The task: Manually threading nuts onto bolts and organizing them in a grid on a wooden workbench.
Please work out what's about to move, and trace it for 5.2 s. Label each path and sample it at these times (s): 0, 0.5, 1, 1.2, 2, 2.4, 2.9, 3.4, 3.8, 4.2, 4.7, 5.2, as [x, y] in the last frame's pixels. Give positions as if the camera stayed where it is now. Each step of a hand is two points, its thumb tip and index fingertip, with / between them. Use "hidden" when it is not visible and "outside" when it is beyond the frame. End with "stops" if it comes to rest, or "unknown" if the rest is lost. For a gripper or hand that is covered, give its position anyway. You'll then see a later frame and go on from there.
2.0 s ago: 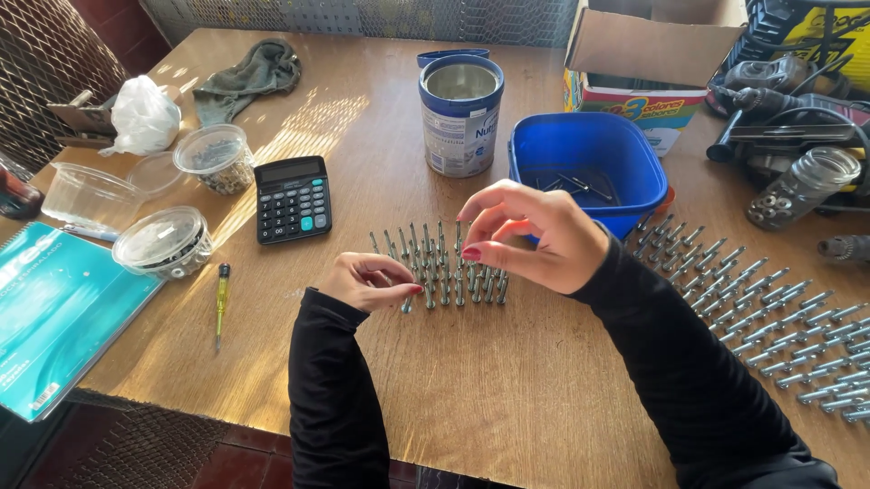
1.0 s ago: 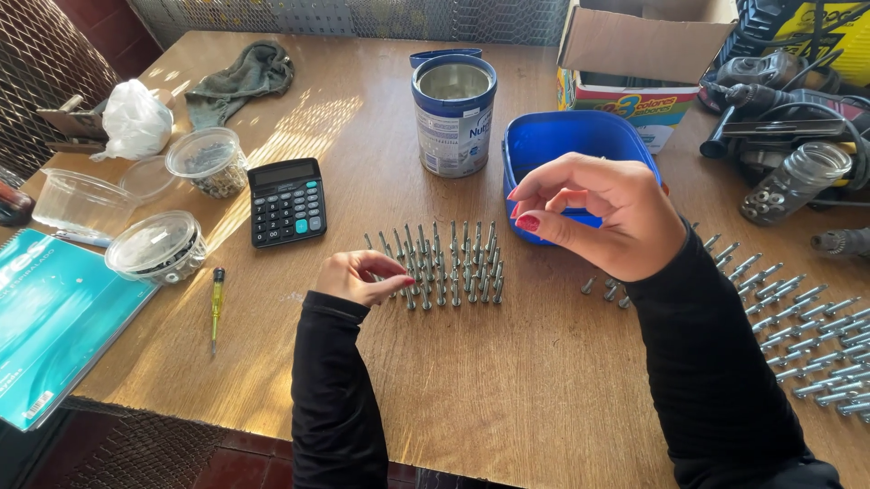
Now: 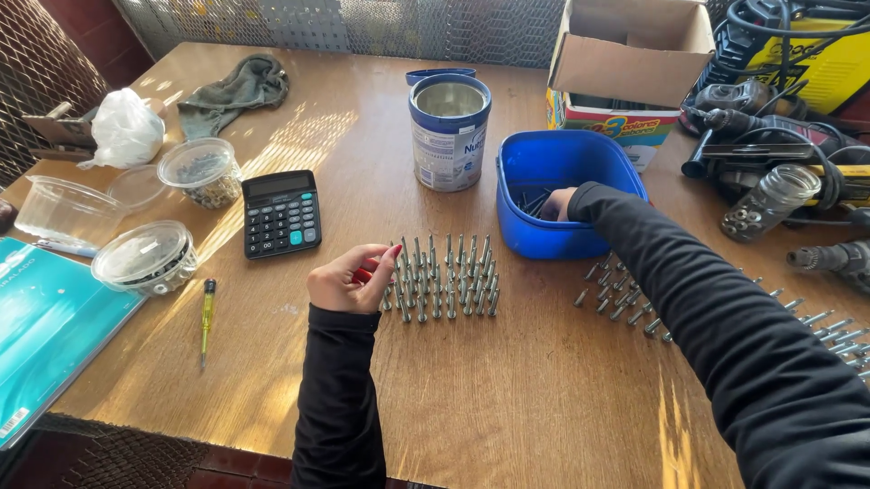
steel bolt with nut: hidden hidden [484, 221] [435, 261] [385, 297] [387, 296] [391, 305] [392, 309] stops
left hand: [395, 251]/[393, 250] [399, 255]/[396, 251] [413, 270]/[404, 252] [415, 277]/[406, 257] [379, 284]/[372, 276] [385, 283]/[376, 275] [387, 294]/[381, 283] [385, 299]/[382, 290] [386, 303]/[383, 296] [388, 304]/[385, 295] [337, 256]/[334, 268] [372, 269]/[367, 280]
right hand: [551, 237]/[544, 225] [553, 232]/[545, 223] [483, 230]/[480, 214] [443, 277]/[437, 260] [451, 272]/[443, 258] [472, 254]/[462, 236] [472, 255]/[462, 238] [470, 254]/[462, 241] [471, 258]/[462, 246] [470, 262]/[461, 247] [492, 241]/[483, 224] [558, 218]/[553, 201]

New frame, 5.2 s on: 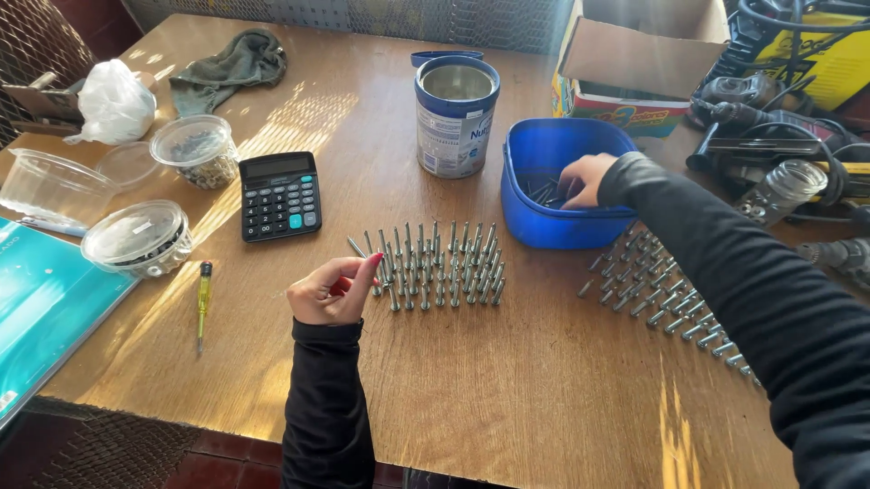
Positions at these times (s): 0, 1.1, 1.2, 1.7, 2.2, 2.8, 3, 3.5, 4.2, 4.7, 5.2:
steel bolt with nut: hidden hidden hidden [510, 210] [456, 272] [363, 285] [367, 292] [374, 306] [373, 295] [379, 301] hidden
left hand: [378, 256]/[372, 267] [389, 266]/[384, 277] [390, 267]/[386, 277] [430, 276]/[419, 262] [455, 288]/[448, 272] [368, 290]/[357, 283] [370, 298]/[365, 293] [373, 304]/[366, 300] [382, 306]/[365, 297] [354, 282]/[351, 292] [362, 286]/[359, 294]
right hand: [564, 209]/[559, 192] [553, 225]/[553, 211] [550, 206]/[553, 201] [522, 210]/[516, 198] [457, 287]/[450, 270] [488, 250]/[477, 235] [488, 250]/[477, 235] [493, 248]/[481, 234] [564, 221]/[551, 201] [546, 188]/[549, 171] [538, 223]/[529, 209]

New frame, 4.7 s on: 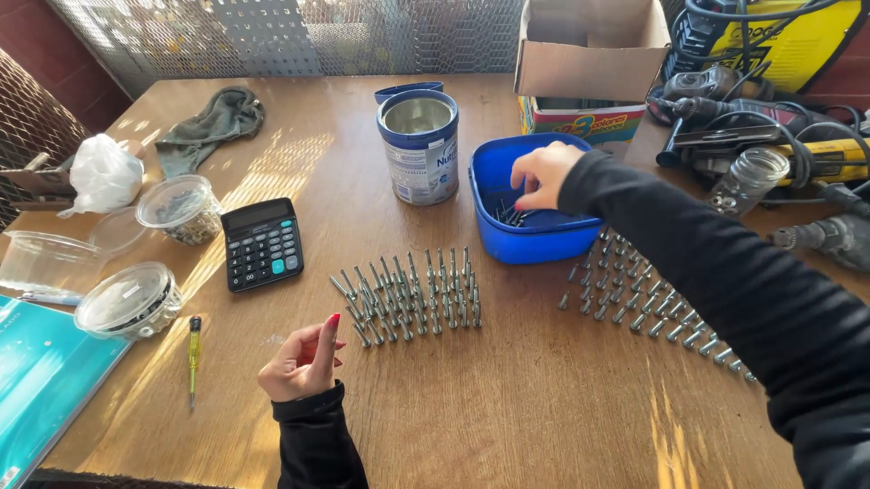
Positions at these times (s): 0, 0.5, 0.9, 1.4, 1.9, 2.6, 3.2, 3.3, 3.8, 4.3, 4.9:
steel bolt with nut: hidden hidden hidden [538, 207] [438, 297] [365, 339] [364, 341] stops
left hand: [335, 319]/[335, 328] [343, 322]/[343, 329] [347, 320]/[346, 328] [350, 324]/[351, 328] [386, 338]/[378, 326] [371, 338]/[362, 331] [365, 346]/[360, 342] [369, 346]/[362, 340] [378, 349]/[351, 336] [355, 361]/[359, 358] [382, 363]/[377, 363]
right hand: [514, 205]/[516, 188] [517, 237]/[509, 224] [508, 224]/[510, 218] [523, 195]/[528, 195] [447, 289]/[440, 279] [428, 315]/[420, 315] [465, 273]/[451, 270] [467, 269]/[456, 267] [537, 216]/[536, 211] [540, 224]/[539, 218] [532, 242]/[526, 229]

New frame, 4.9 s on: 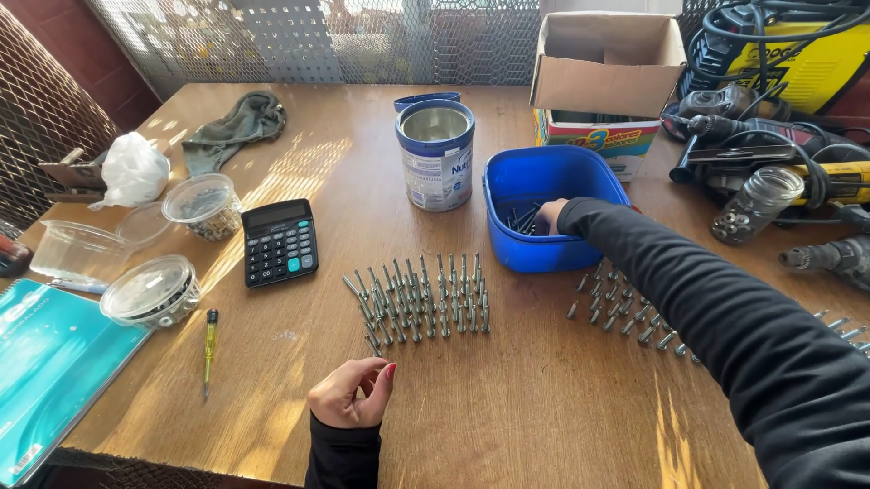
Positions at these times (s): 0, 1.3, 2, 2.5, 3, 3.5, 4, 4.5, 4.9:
steel bolt with nut: hidden [458, 295] [405, 351] [390, 348] stops
left hand: [393, 366]/[388, 366] [417, 358]/[404, 332] [410, 357]/[398, 351] [388, 346]/[380, 343] [389, 346]/[381, 341] [391, 349]/[380, 344] [393, 352]/[378, 350] [523, 286]/[524, 258] [517, 235]/[522, 241]
right hand: [544, 253]/[539, 240] [474, 313]/[474, 301] [416, 366]/[416, 354] [433, 333]/[428, 325] [437, 331]/[429, 324] [446, 327]/[439, 318] [520, 265]/[516, 256] [638, 218]/[629, 207] [678, 213]/[670, 203]

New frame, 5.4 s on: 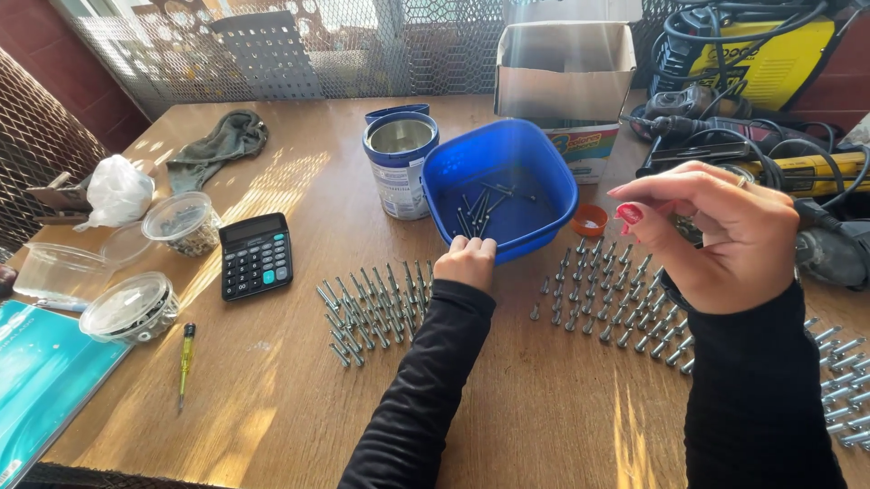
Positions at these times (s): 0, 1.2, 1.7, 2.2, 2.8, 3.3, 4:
blue plastic tub: [499, 189] [519, 160] [498, 154] [512, 189] [504, 209] [497, 209] [497, 209]
left hand: [471, 256]/[484, 262] [477, 242]/[490, 252] [467, 235]/[439, 207] [522, 339]/[483, 328] [625, 472]/[563, 458] [625, 478]/[565, 462] [639, 474]/[572, 463]
right hand: [622, 204]/[619, 198] [544, 255]/[538, 216] [513, 223]/[508, 220] [517, 232]/[518, 221] [507, 248]/[509, 235] [465, 331]/[461, 325] [464, 328]/[463, 322]

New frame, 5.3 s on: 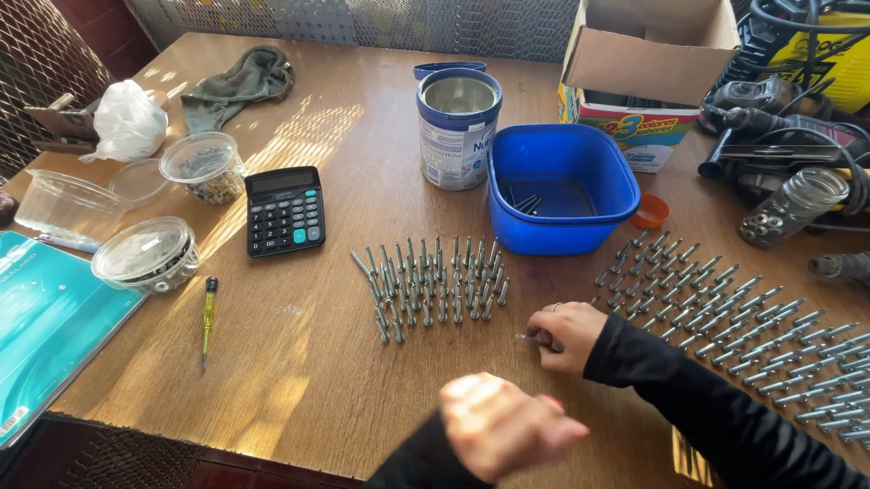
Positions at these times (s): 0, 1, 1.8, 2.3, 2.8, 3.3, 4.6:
steel bolt with nut: [530, 338] [507, 311] stops
left hand: [582, 430]/[549, 424] [359, 259]/[346, 260] [354, 258]/[349, 257] [369, 266]/[366, 261] [374, 274]/[371, 263] stops
right hand: [548, 351]/[534, 337] [521, 313]/[523, 296] [539, 304]/[538, 284] [551, 299]/[545, 284] [373, 219]/[375, 216] [383, 248]/[391, 238] [388, 255]/[395, 248]

